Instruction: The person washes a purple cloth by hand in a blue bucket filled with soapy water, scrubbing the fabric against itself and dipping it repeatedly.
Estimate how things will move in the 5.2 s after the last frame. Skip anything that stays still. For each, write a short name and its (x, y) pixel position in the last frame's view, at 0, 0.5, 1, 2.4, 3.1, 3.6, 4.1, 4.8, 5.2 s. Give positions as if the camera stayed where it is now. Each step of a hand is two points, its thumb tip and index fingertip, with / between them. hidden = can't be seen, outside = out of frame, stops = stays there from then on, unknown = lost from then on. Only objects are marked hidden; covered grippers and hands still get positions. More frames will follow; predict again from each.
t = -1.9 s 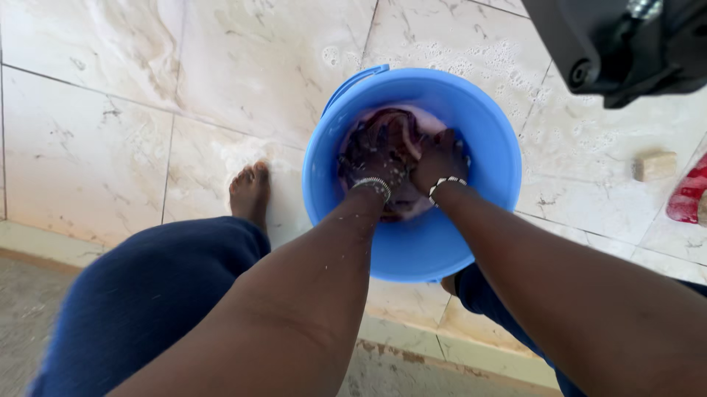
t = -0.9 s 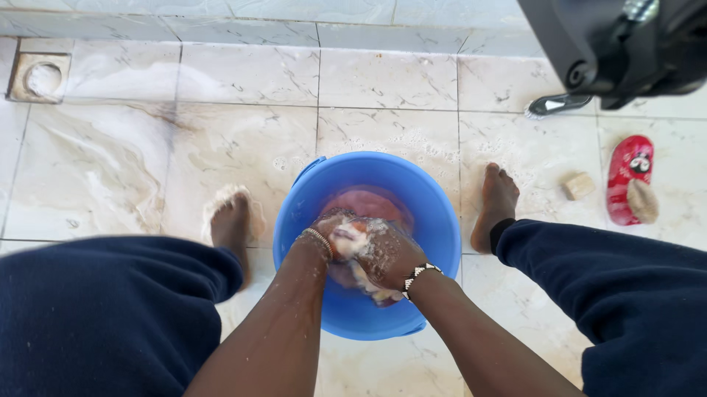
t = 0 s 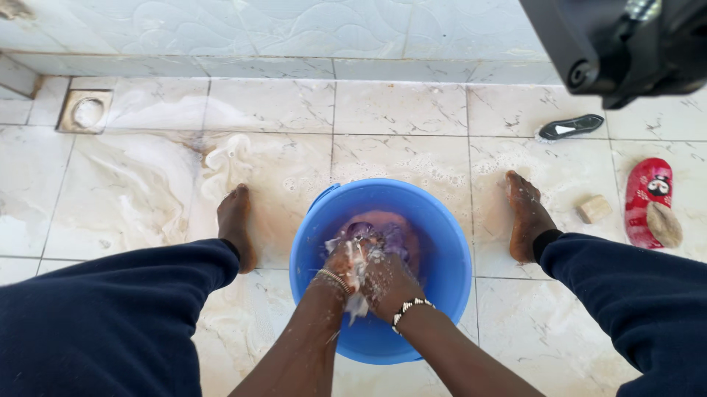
purple cloth: (368, 248) (383, 272) (372, 300) (383, 257) (398, 269) (360, 240) (388, 251) (372, 258) (387, 249)
left hand: (353, 225)/(368, 242) (382, 234)/(383, 249) (365, 216)/(382, 231) (377, 228)/(382, 237) (373, 228)/(390, 236) (399, 250)/(400, 252) (351, 234)/(360, 238) (349, 218)/(360, 230) (377, 220)/(385, 227)
right hand: (361, 273)/(358, 259) (372, 229)/(374, 223) (358, 272)/(362, 242) (388, 230)/(406, 228) (363, 288)/(364, 254) (366, 231)/(376, 211) (388, 290)/(388, 281) (343, 266)/(340, 263) (379, 237)/(382, 233)

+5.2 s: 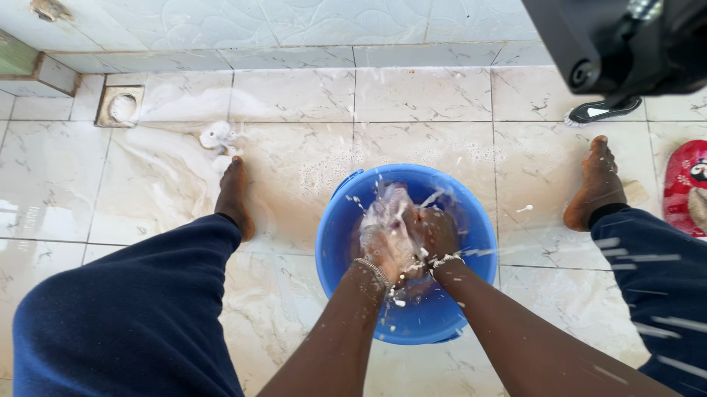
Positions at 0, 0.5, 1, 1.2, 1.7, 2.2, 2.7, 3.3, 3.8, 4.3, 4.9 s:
purple cloth: (400, 234) (366, 240) (405, 250) (402, 245) (390, 227) (383, 228) (399, 242) (403, 252) (390, 254) (407, 251) (391, 228)
left hand: (391, 205)/(398, 213) (365, 207)/(384, 215) (389, 210)/(398, 215) (405, 233)/(408, 235) (375, 216)/(394, 220) (396, 229)/(396, 229) (370, 217)/(399, 221) (375, 223)/(388, 226) (366, 209)/(393, 210) (399, 228)/(404, 224) (371, 221)/(402, 217)
right hand: (393, 222)/(395, 218) (356, 256)/(364, 227) (396, 211)/(391, 228) (392, 217)/(387, 224) (349, 271)/(359, 253) (376, 223)/(393, 208) (366, 274)/(370, 246) (378, 234)/(372, 218) (367, 282)/(363, 262) (382, 227)/(382, 209) (384, 230)/(387, 219)

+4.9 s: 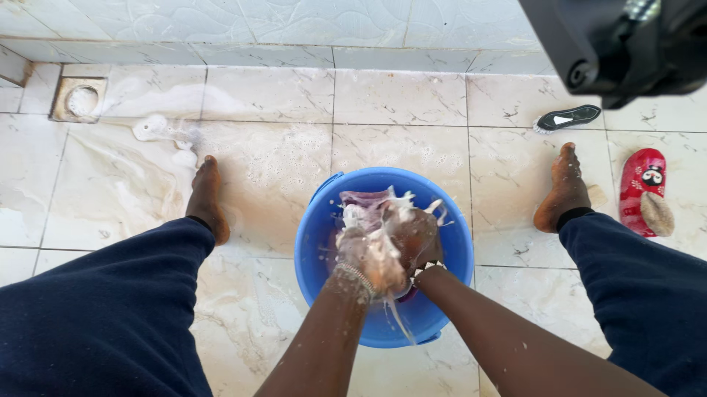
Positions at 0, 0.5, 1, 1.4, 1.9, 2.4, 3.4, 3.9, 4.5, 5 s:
purple cloth: (378, 229) (388, 256) (378, 240) (373, 247) (372, 241) (386, 252) (374, 237) (384, 243) (383, 249) (387, 254)
left hand: (358, 222)/(389, 218) (354, 232)/(379, 228) (356, 227)/(379, 225) (357, 233)/(376, 229) (369, 221)/(391, 219) (364, 234)/(378, 234) (350, 228)/(362, 229) (380, 239)/(391, 240) (344, 228)/(366, 229) (386, 232)/(397, 238)
right hand: (372, 231)/(374, 221) (368, 228)/(359, 207) (373, 227)/(382, 219) (360, 231)/(367, 208) (361, 260)/(366, 232) (380, 225)/(380, 220) (357, 259)/(357, 251) (374, 224)/(385, 217) (338, 294)/(331, 264) (370, 221)/(365, 215)

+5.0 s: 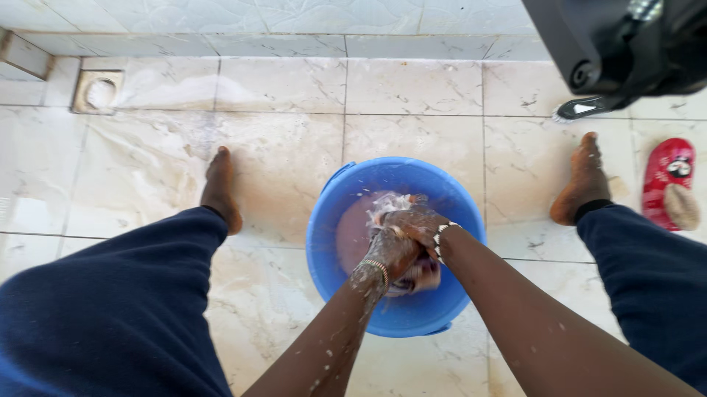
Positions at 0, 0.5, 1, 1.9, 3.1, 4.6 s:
purple cloth: (407, 245) (402, 243) (420, 247) (408, 240) (401, 233) (382, 222)
left hand: (405, 223)/(416, 230) (385, 220)/(402, 220) (419, 230)/(432, 230) (432, 219)/(430, 223) (379, 217)/(397, 218) (378, 215)/(399, 218)
right hand: (389, 212)/(384, 206) (363, 273)/(359, 242) (403, 215)/(405, 207) (398, 230)/(399, 208) (407, 217)/(407, 204) (362, 247)/(372, 191)

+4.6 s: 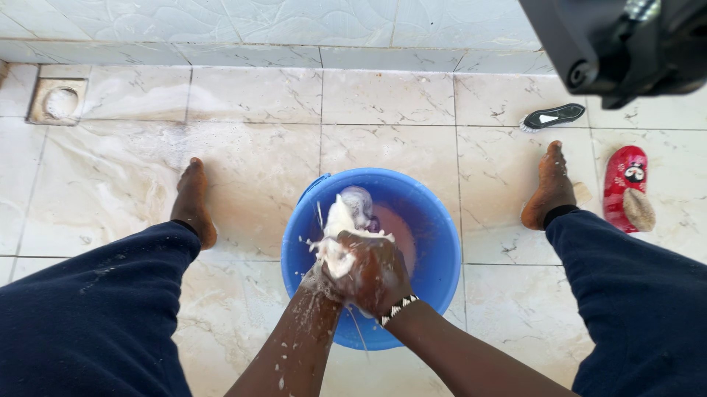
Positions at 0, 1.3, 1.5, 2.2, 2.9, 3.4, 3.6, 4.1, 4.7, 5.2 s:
purple cloth: (351, 232) (362, 242) (357, 242) (348, 236) (362, 231) (369, 251) (375, 246) (389, 240) (362, 252) (389, 252)
left hand: (347, 225)/(369, 227) (348, 230)/(342, 216) (360, 226)/(344, 215) (290, 198)/(315, 175) (351, 219)/(336, 204) (360, 246)/(357, 247) (357, 244)/(352, 243) (350, 216)/(367, 211) (385, 247)/(398, 247) (357, 234)/(380, 237)
right hand: (329, 259)/(339, 202) (366, 216)/(374, 219) (368, 216)/(371, 230) (402, 262)/(396, 233) (382, 230)/(391, 209) (377, 234)/(383, 218) (380, 236)/(383, 219) (334, 274)/(342, 247) (365, 241)/(369, 228) (342, 288)/(342, 264)

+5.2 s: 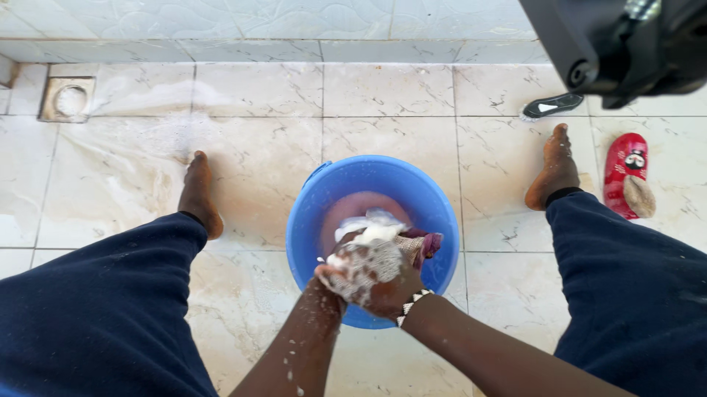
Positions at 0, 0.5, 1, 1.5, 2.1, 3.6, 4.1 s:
purple cloth: (387, 240) (373, 240) (361, 241) (388, 252) (359, 238) (371, 243) (352, 215)
left hand: (357, 224)/(379, 228) (375, 267)/(369, 243) (354, 211)/(375, 221) (399, 221)/(397, 224) (352, 232)/(369, 236) (341, 208)/(349, 215) (351, 212)/(360, 214)
right hand: (341, 272)/(342, 250) (371, 220)/(373, 218) (342, 268)/(345, 247) (376, 216)/(379, 211) (352, 248)/(350, 240) (366, 209)/(366, 188) (337, 250)/(348, 235)

